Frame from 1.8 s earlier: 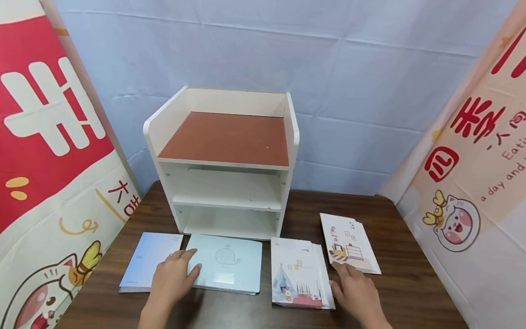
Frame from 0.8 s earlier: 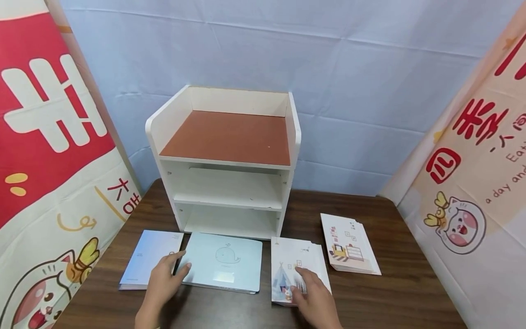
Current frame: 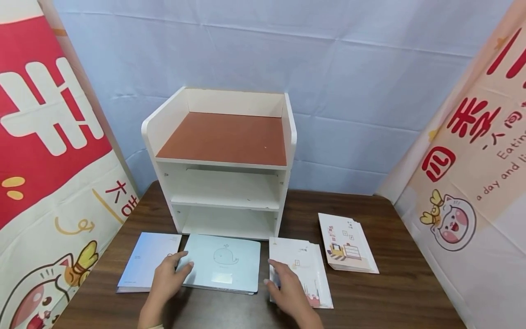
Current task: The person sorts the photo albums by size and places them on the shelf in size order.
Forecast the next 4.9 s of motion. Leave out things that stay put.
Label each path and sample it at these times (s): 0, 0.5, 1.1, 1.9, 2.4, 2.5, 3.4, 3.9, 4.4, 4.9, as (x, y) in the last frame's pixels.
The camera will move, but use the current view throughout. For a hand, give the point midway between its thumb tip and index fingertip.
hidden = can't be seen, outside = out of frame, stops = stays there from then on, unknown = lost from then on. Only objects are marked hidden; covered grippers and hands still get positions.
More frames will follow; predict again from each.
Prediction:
left hand: (195, 256) (198, 260) (199, 263) (199, 263) (185, 262) (185, 262) (186, 256) (187, 262) (186, 267) (185, 266)
right hand: (273, 269) (262, 270) (256, 279) (251, 280) (257, 273) (255, 274) (258, 272) (261, 274) (265, 274) (258, 278)

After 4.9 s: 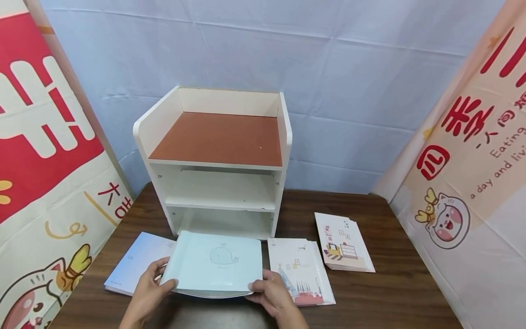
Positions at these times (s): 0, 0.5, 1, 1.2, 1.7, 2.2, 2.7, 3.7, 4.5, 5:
light blue whale photo album: (215, 262) (215, 259) (217, 252) (218, 251) (221, 245) (222, 240) (223, 234) (224, 223) (222, 216) (220, 208)
left hand: (180, 269) (178, 264) (178, 259) (179, 257) (182, 253) (182, 249) (183, 242) (181, 233) (178, 225) (174, 220)
right hand: (254, 279) (257, 274) (260, 268) (261, 266) (265, 261) (270, 252) (274, 245) (279, 231) (282, 224) (284, 217)

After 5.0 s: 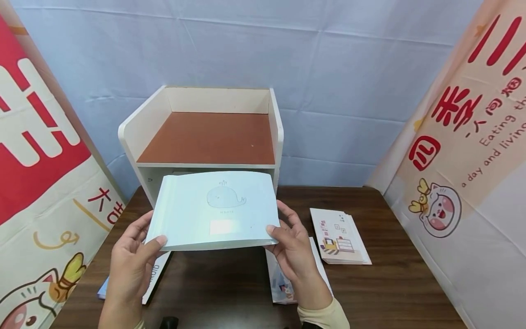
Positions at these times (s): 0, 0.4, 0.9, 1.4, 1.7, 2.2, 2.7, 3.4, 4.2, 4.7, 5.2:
light blue whale photo album: (215, 209) (214, 203) (210, 193) (209, 181) (211, 177) (209, 169) (205, 159) (207, 150) (204, 143) stops
left hand: (167, 223) (164, 216) (156, 207) (156, 195) (160, 190) (160, 181) (155, 170) (160, 158) (155, 149) (158, 141) (166, 143)
right hand: (279, 215) (281, 209) (278, 199) (275, 187) (275, 183) (272, 174) (266, 165) (262, 152) (256, 144) (259, 133) (253, 138)

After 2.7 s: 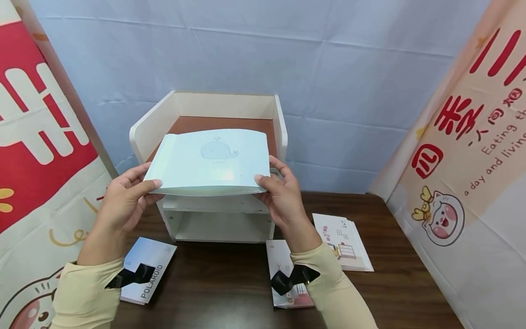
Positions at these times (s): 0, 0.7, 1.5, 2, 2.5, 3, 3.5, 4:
light blue whale photo album: (211, 161) (214, 152) (210, 145) (211, 139) stops
left hand: (164, 170) (169, 159) (165, 150) (167, 143) (175, 145) (180, 141) (185, 140) (185, 141)
right hand: (269, 167) (266, 155) (260, 147) (263, 138) (258, 142) (253, 148) (252, 148) (255, 143)

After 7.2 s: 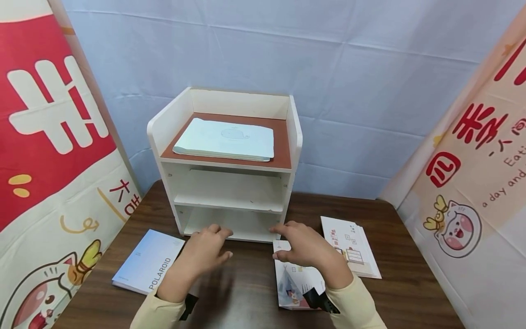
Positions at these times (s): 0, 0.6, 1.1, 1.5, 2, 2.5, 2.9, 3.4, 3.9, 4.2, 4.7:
white photo album with tent illustration: (303, 275) (303, 275) (303, 275) (303, 275) (303, 275) (304, 273) (303, 273) (302, 274) (302, 274) (299, 274) (291, 276)
left hand: (238, 243) (255, 260) (270, 269) (277, 276) (287, 282) (292, 283) (288, 281) (288, 283) (286, 283) (281, 285) (271, 286)
right hand: (278, 243) (291, 256) (302, 268) (308, 274) (319, 277) (333, 280) (336, 284) (332, 285) (331, 289) (328, 288) (319, 288)

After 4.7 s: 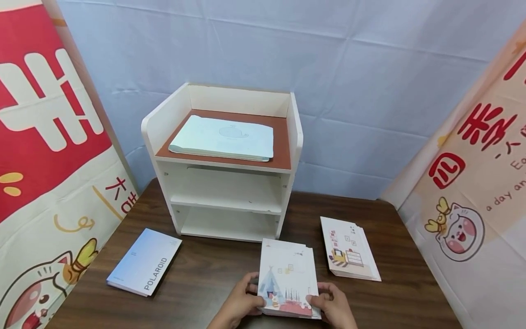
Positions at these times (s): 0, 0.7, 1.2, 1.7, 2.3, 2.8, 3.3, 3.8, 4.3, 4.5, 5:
white photo album with tent illustration: (288, 279) (274, 279) (268, 274) (258, 266) (246, 264) (236, 261) (225, 256) (216, 252) (214, 245) (212, 239) (208, 232)
left hand: (269, 288) (255, 289) (247, 283) (236, 278) (222, 276) (210, 273) (199, 273) (189, 267) (184, 259) (183, 255) (178, 248)
right hand: (318, 290) (306, 292) (299, 288) (289, 281) (279, 278) (269, 277) (259, 274) (256, 274) (254, 269) (253, 263) (248, 252)

